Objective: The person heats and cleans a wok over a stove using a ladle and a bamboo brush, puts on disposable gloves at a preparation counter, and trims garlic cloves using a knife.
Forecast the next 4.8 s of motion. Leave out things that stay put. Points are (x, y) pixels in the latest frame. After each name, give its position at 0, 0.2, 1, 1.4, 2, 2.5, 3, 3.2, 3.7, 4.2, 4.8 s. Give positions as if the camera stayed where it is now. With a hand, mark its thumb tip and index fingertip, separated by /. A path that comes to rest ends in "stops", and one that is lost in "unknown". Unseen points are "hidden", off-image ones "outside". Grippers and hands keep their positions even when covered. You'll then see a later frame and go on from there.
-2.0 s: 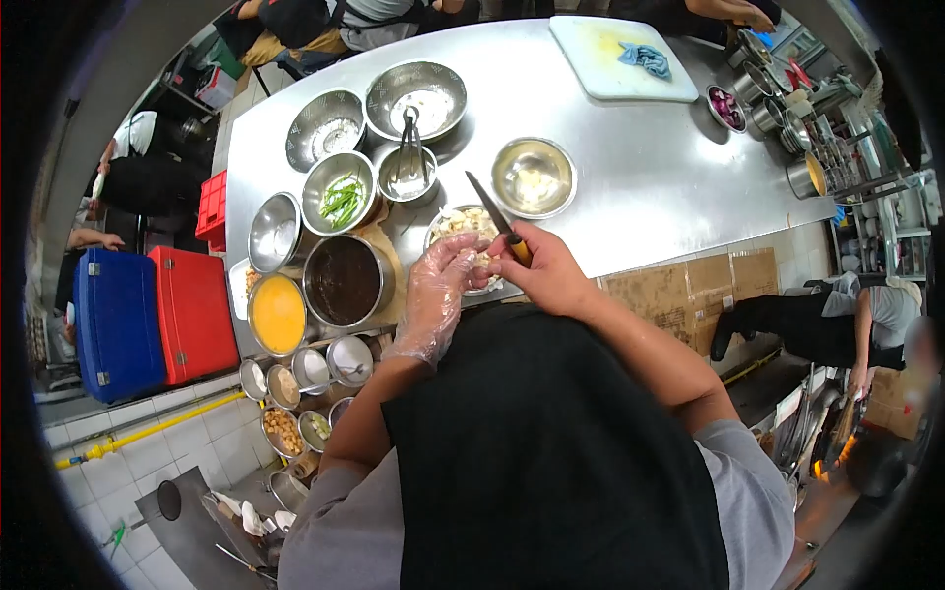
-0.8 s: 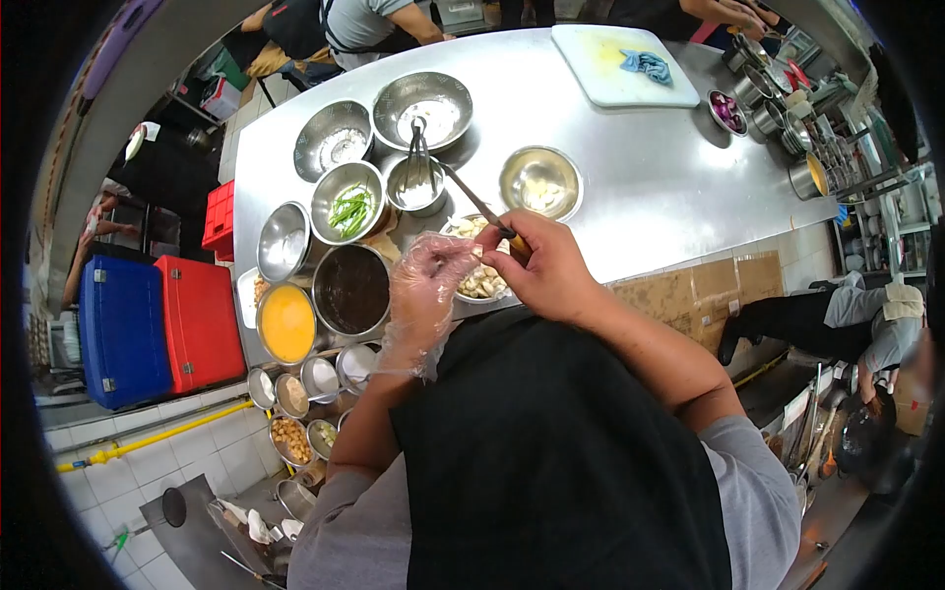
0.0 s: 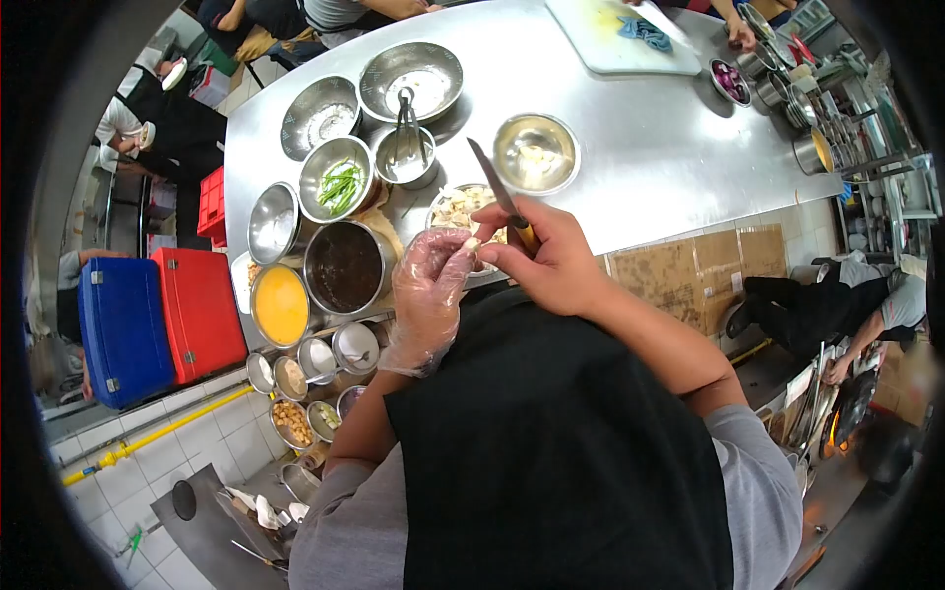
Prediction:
small knife with yellow-orange handle: (505, 201) (492, 198) (507, 265) (526, 281) (522, 280) (499, 259) (504, 205) (488, 212) (499, 218) (489, 232) (514, 223)
garlic clove: (472, 243) (467, 239) (498, 251) (515, 263) (510, 264) (507, 243) (503, 224) (493, 228) (481, 218) (488, 224) (497, 231)
left hand: (465, 249)/(466, 239) (458, 245)/(457, 230) (485, 266)/(483, 240) (502, 282)/(496, 258) (503, 281)/(496, 260) (491, 275)/(489, 255) (480, 229)/(472, 211) (478, 232)/(469, 212) (475, 227)/(469, 209) (483, 232)/(475, 211) (480, 237)/(485, 217)
right hand: (491, 247)/(487, 229) (522, 231)/(508, 226) (539, 281)/(514, 237) (556, 295)/(529, 249) (552, 291)/(521, 251) (531, 281)/(504, 249) (519, 232)/(500, 204) (508, 236)/(490, 205) (522, 233)/(491, 216) (520, 261)/(496, 208) (535, 244)/(507, 217)

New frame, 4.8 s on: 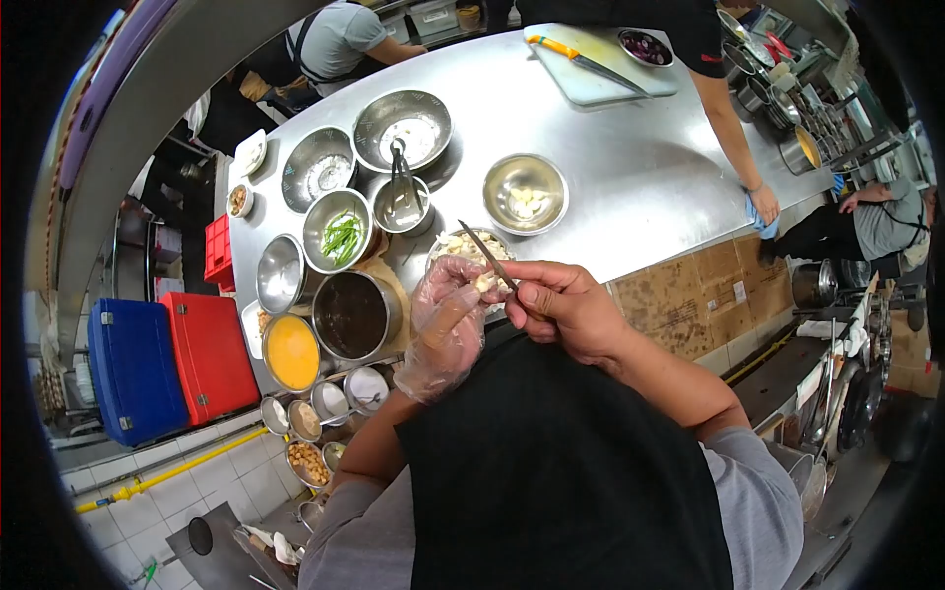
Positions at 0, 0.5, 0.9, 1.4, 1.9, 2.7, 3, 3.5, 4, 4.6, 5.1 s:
small knife with yellow-orange handle: (502, 273) (487, 261) (478, 273) (466, 302) (461, 308) (464, 318) (462, 318) (476, 308) (467, 297) (499, 259) (476, 303)
garlic clove: (486, 282) (452, 298) (442, 287) (448, 289) (450, 296) (455, 303) (456, 306) (465, 301) (456, 291) (463, 283) (468, 291)
left hand: (471, 289)/(474, 269) (437, 295)/(458, 285) (423, 291)/(443, 278) (445, 302)/(443, 278) (440, 301)/(442, 285) (440, 301)/(447, 287) (441, 305)/(445, 299) (445, 300)/(445, 290) (450, 300)/(442, 283) (458, 290)/(453, 277) (466, 309)/(459, 289)
right hand: (522, 291)/(495, 267) (506, 277)/(484, 257) (498, 286)/(483, 242) (494, 311)/(458, 281) (490, 315)/(460, 289) (497, 325)/(459, 294) (502, 327)/(463, 303) (497, 317)/(468, 294) (489, 307)/(460, 286) (516, 277)/(493, 253) (503, 314)/(473, 277)

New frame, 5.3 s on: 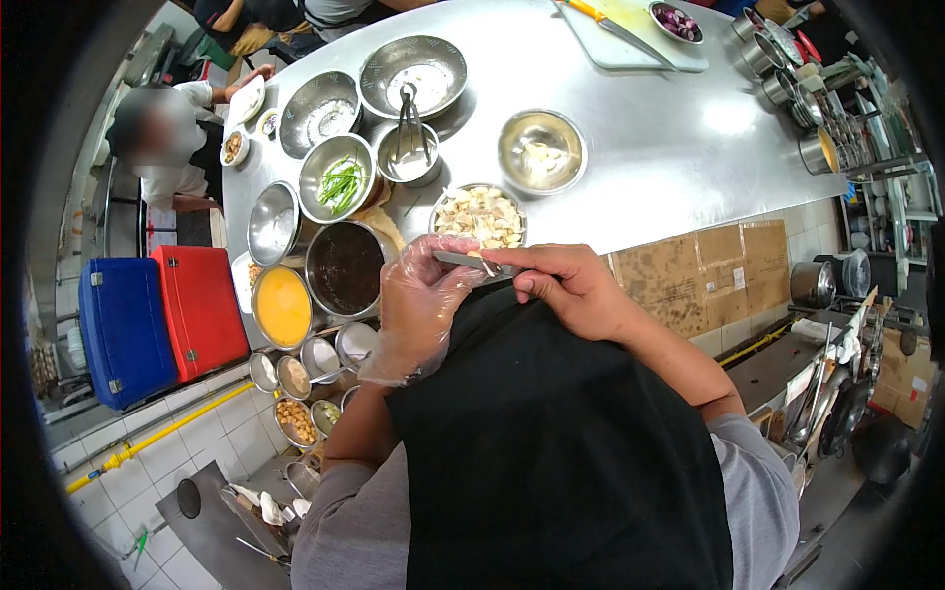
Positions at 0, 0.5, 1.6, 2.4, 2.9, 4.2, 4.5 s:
small knife with yellow-orange handle: (489, 267) (495, 266) (511, 223) (466, 262) (475, 282) (488, 277) (486, 287)
garlic clove: (475, 257) (476, 252) (468, 240) (445, 251) (463, 267) (472, 277) (475, 278)
left hand: (476, 269)/(470, 247) (471, 259)/(467, 244) (463, 242)/(463, 227) (438, 260)/(435, 240) (461, 280)/(449, 256) (468, 289)/(463, 272) (476, 289)/(470, 271)
right hand: (518, 281)/(489, 248) (514, 274)/(483, 249) (525, 237)/(504, 216) (498, 273)/(469, 217) (509, 291)/(474, 255) (517, 294)/(485, 257) (520, 300)/(486, 268)

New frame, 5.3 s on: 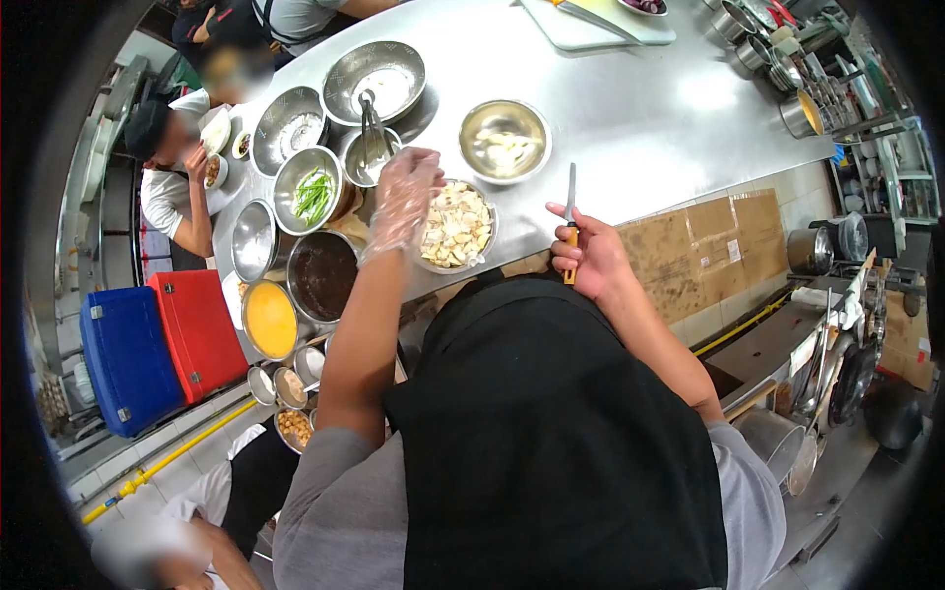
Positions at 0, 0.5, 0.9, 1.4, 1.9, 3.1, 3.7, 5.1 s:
small knife with yellow-orange handle: (570, 224) (564, 228) (564, 219) (596, 252) (540, 221) (552, 142) hidden hidden
left hand: (439, 160)/(439, 159) (423, 241)/(416, 233) (430, 221)/(424, 211) (432, 207)/(426, 195) (432, 218)/(427, 211) (482, 264)/(474, 250) (675, 183)/(660, 165) (521, 245)/(526, 249)
right hand: (574, 211)/(552, 209) (568, 216)/(545, 216) (566, 208)/(543, 212) (592, 245)/(574, 248) (536, 248)/(529, 238) (550, 144)/(554, 145) (781, 88)/(782, 85) (779, 78)/(778, 80)

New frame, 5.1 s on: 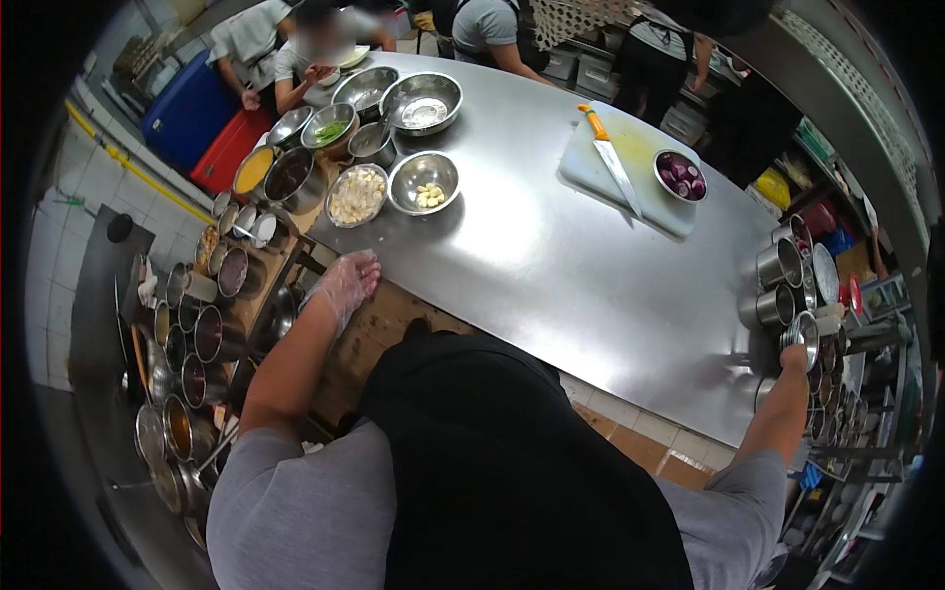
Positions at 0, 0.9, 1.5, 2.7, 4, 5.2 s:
small knife with yellow-orange handle: hidden hidden hidden (432, 254) (266, 204) (250, 234)
shallow steel bowl: (803, 339) (789, 228) (391, 230) (382, 220) stops
papery garlic skins: hidden hidden hidden hidden (314, 174) (373, 204)
left hand: (369, 252)/(372, 259) (342, 221)/(349, 224) (318, 212)/(323, 211) (307, 217)/(315, 218) (266, 196)/(266, 208) (247, 224)/(249, 236)
right hand: (790, 351)/(789, 353) (780, 259)/(780, 259) (434, 263)/(433, 264) (417, 252)/(422, 259) (337, 190)/(341, 184) (396, 215)/(398, 216)

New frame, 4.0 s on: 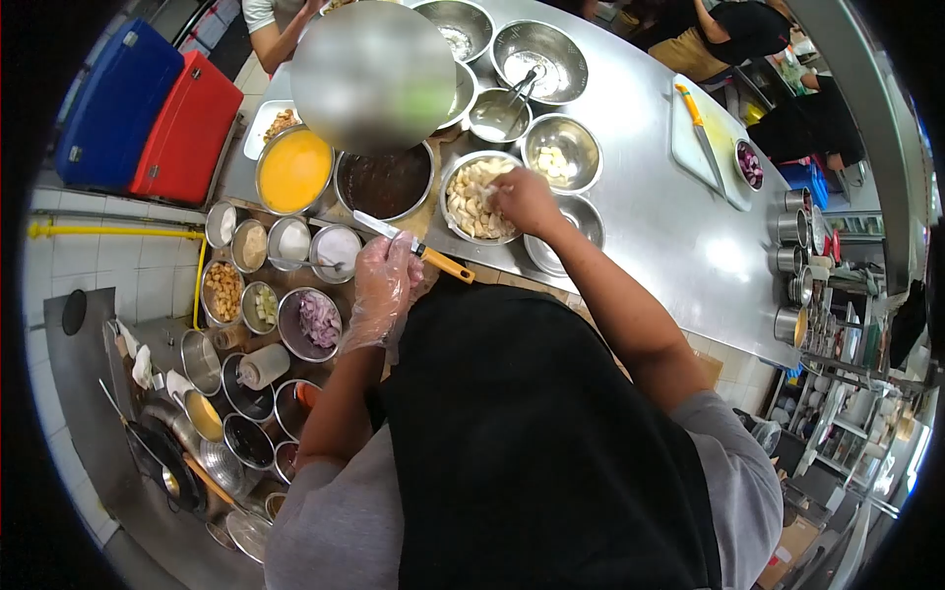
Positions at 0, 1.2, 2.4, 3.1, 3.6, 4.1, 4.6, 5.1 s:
small knife with yellow-orange handle: (413, 246) (431, 311) (442, 235) (424, 241) (434, 249) (435, 259) (442, 253) (443, 250)
papery garlic skins: (496, 192) (603, 241) (564, 229) stops
left hand: (408, 233)/(413, 251) (421, 298)/(427, 312) (438, 221)/(438, 238) (420, 228)/(422, 243) (430, 237)/(433, 252) (433, 248)/(435, 263) (441, 240)/(442, 257) (441, 237)/(443, 253)
right hand: (496, 198)/(493, 186) (579, 226)/(579, 226) (569, 241)/(572, 233) (573, 234)/(577, 235) (499, 197)/(506, 170) (491, 240)/(508, 227) (553, 216)/(560, 215) (520, 236)/(527, 231)

